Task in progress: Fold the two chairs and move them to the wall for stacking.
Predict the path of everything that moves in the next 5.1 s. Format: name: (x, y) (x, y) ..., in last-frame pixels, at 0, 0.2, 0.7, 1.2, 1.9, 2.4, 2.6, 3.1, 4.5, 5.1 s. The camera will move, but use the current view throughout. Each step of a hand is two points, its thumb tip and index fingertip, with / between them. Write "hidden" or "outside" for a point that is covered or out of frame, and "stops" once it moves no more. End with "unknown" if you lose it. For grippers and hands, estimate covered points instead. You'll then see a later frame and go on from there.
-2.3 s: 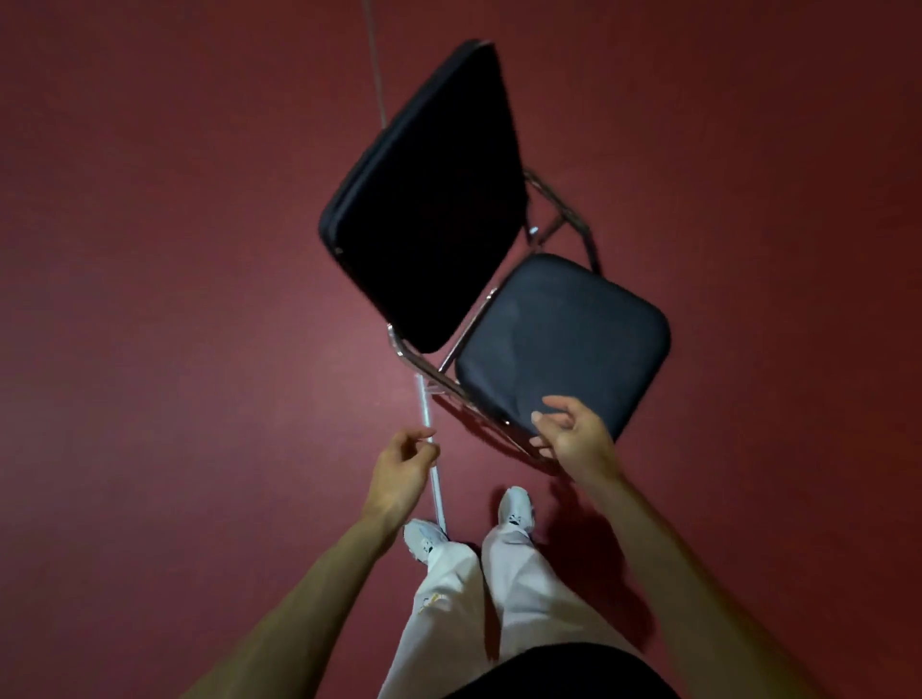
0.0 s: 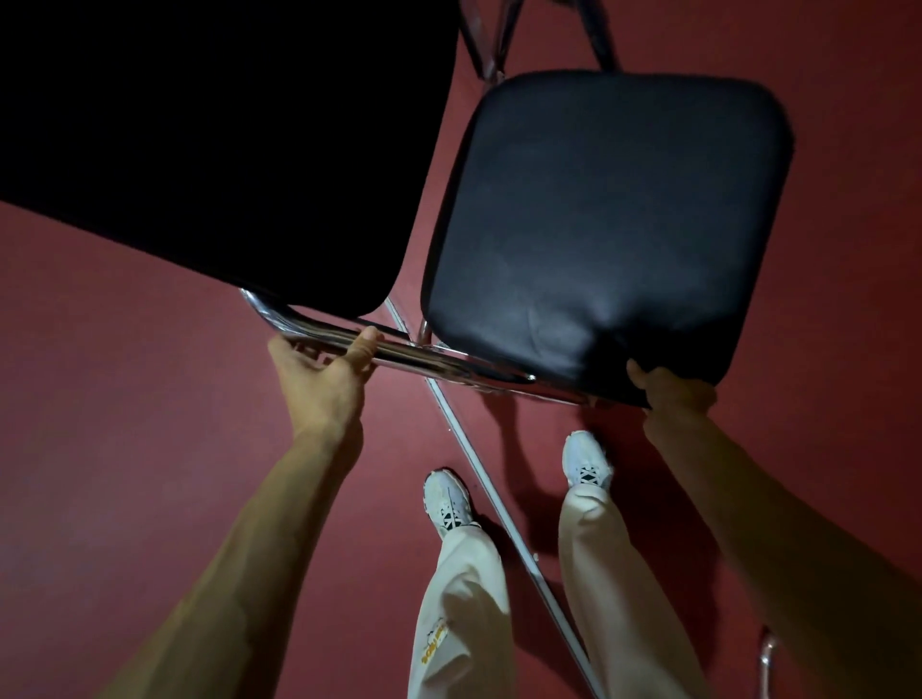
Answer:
black folding chair with chrome frame: (454, 202) (408, 169) (300, 60) outside outside outside outside outside hidden hidden
left hand: (373, 334)/(328, 328) (341, 329)/(277, 322) (88, 257)/(10, 211) outside outside outside outside outside unknown
right hand: (635, 366)/(667, 380) (601, 352)/(662, 397) (540, 303)/(609, 304) (481, 312)/(496, 261) (321, 196)/(337, 133) (179, 193)/(276, 115) (170, 157)/(236, 78) outside outside outside

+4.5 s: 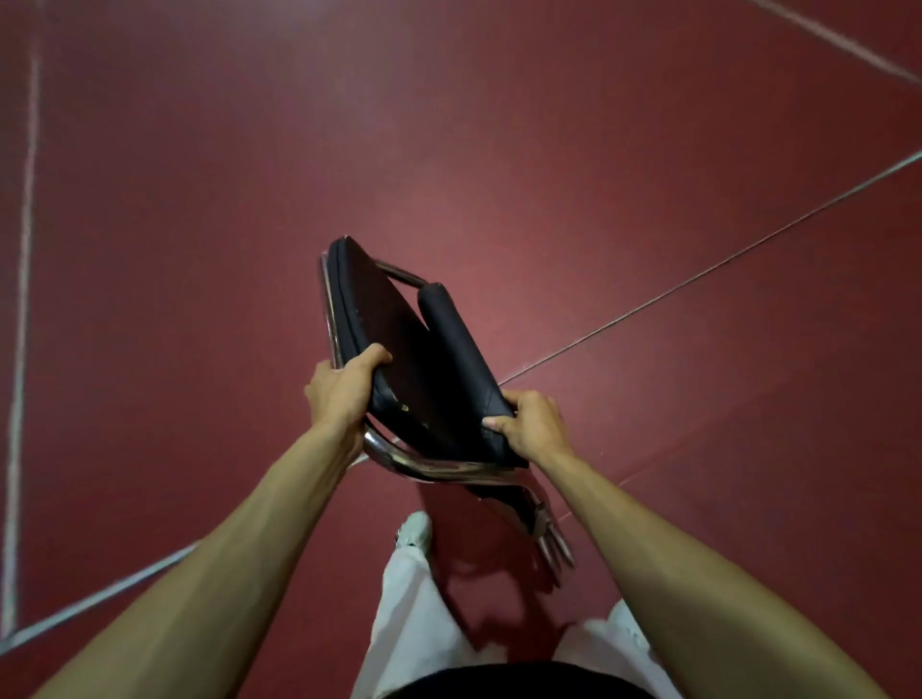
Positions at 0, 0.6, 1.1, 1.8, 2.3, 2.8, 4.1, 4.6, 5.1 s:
black folding chair with chrome frame: (418, 368) (475, 497) (525, 655) outside outside outside hidden hidden hidden
left hand: (392, 351)/(365, 361) (495, 533)/(464, 565) outside outside outside outside unknown
right hand: (481, 425)/(489, 402) (590, 497)/(560, 465) (660, 688)/(685, 664) outside outside outside unknown

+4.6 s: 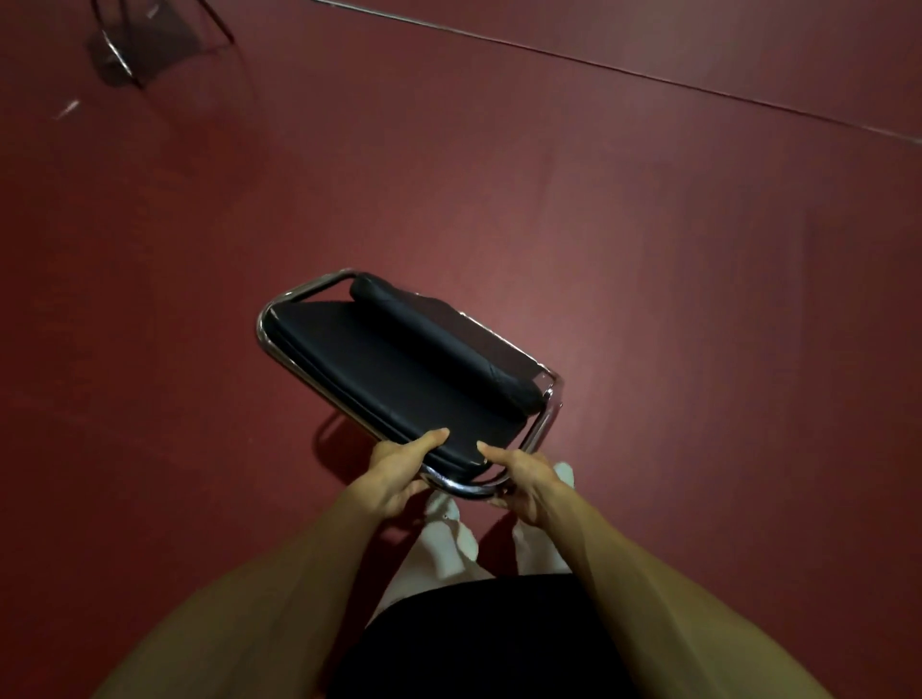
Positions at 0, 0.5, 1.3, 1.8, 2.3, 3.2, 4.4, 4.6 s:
black folding chair with chrome frame: (415, 375) (474, 589) outside outside outside outside hidden hidden
left hand: (450, 435)/(445, 440) (530, 658)/(525, 663) outside outside outside outside unknown
right hand: (472, 449)/(482, 457) (555, 660)/(561, 657) outside outside outside outside unknown

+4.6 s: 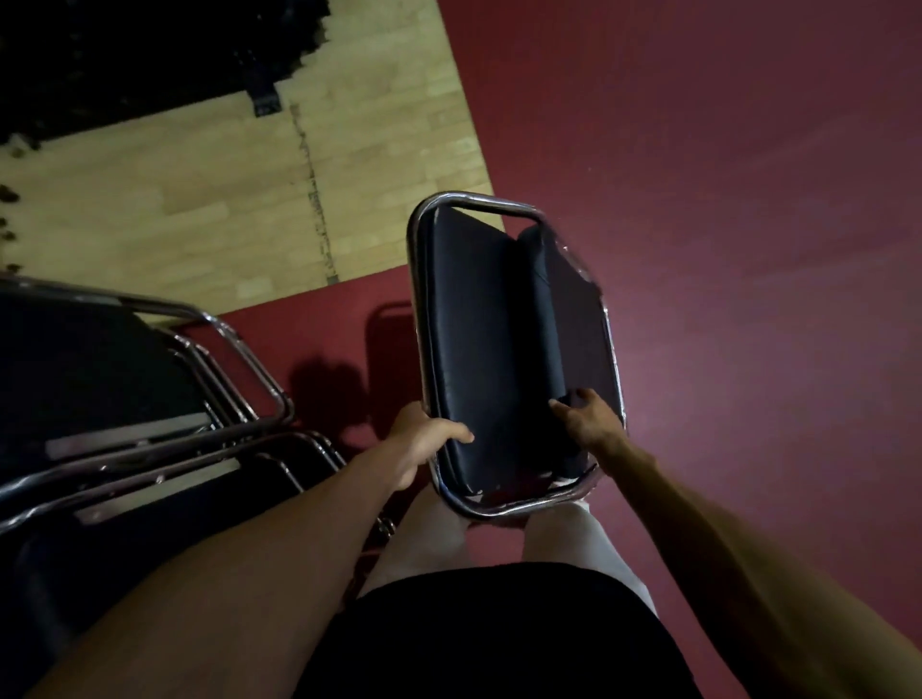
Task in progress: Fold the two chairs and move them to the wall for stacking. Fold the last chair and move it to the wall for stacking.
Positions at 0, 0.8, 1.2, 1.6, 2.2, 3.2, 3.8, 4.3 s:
black folding chair with chrome frame: (516, 346) (557, 551) (549, 662) outside outside outside outside outside
left hand: (475, 441)/(462, 417) (593, 643)/(535, 611) outside/(535, 696) outside outside outside outside outside
right hand: (549, 402)/(566, 402) (609, 525)/(615, 488) (608, 608)/(608, 565) outside/(636, 689) outside outside outside outside

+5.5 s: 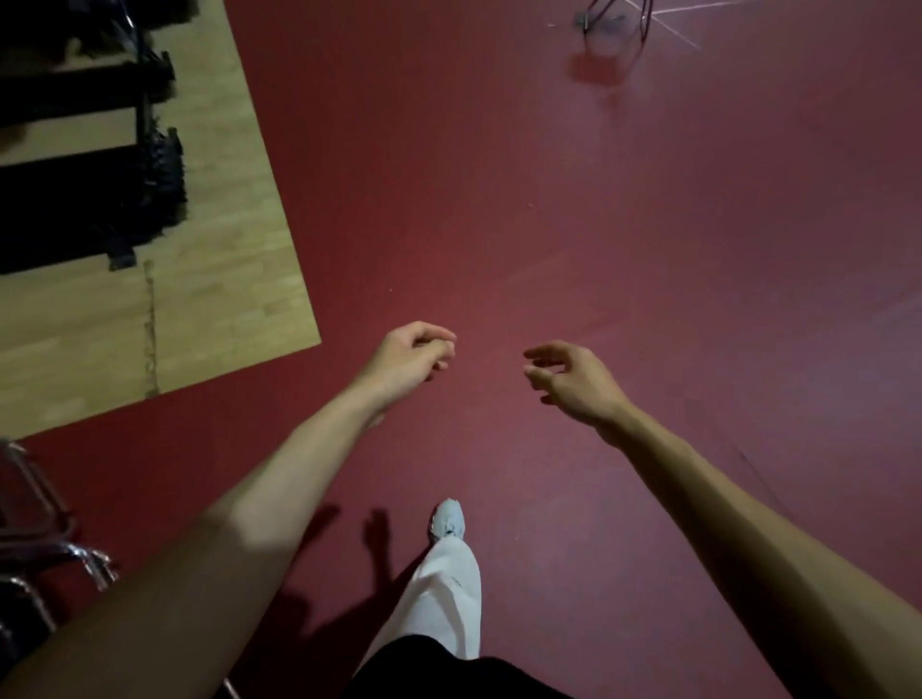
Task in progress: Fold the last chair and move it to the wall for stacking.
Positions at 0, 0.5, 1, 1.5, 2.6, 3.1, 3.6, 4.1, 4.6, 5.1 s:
left hand: (446, 348)/(454, 341) (469, 140)/(474, 140) (495, 15)/(502, 9) outside outside outside outside outside outside outside
right hand: (526, 367)/(523, 355) (495, 143)/(497, 144) (526, 35)/(528, 41) outside outside outside outside outside outside outside

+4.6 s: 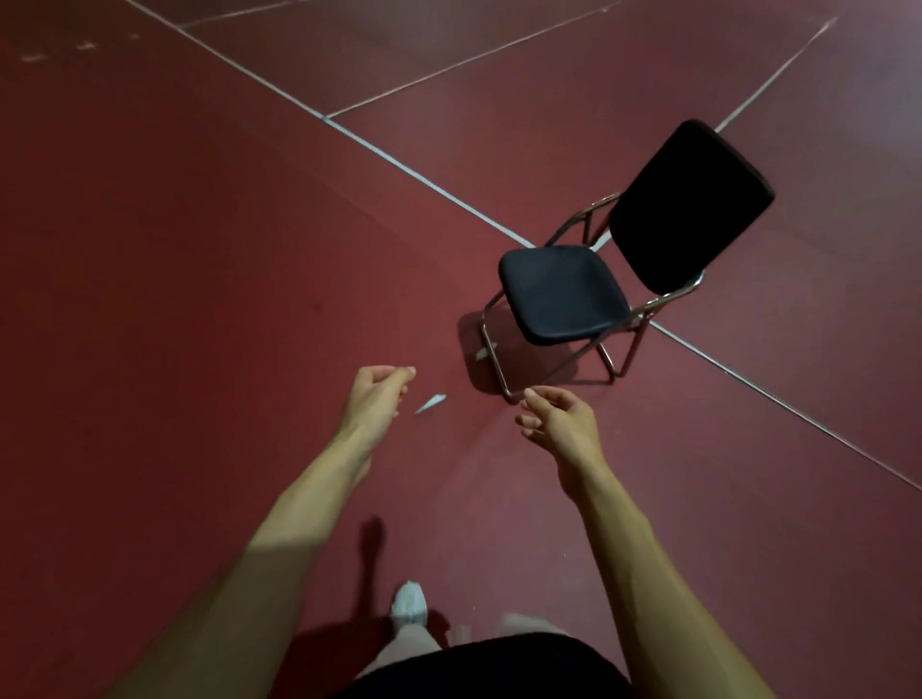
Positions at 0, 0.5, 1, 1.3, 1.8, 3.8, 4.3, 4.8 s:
left hand: (409, 367)/(403, 371) (467, 195)/(456, 204) (480, 124)/(478, 124) (470, 94)/(469, 96) (520, 73)/(522, 72) (603, 214)/(610, 211) unknown
right hand: (525, 394)/(526, 391) (529, 240)/(530, 243) (527, 154)/(531, 160) (515, 123)/(523, 135) (542, 125)/(545, 137) (526, 246)/(519, 253) unknown

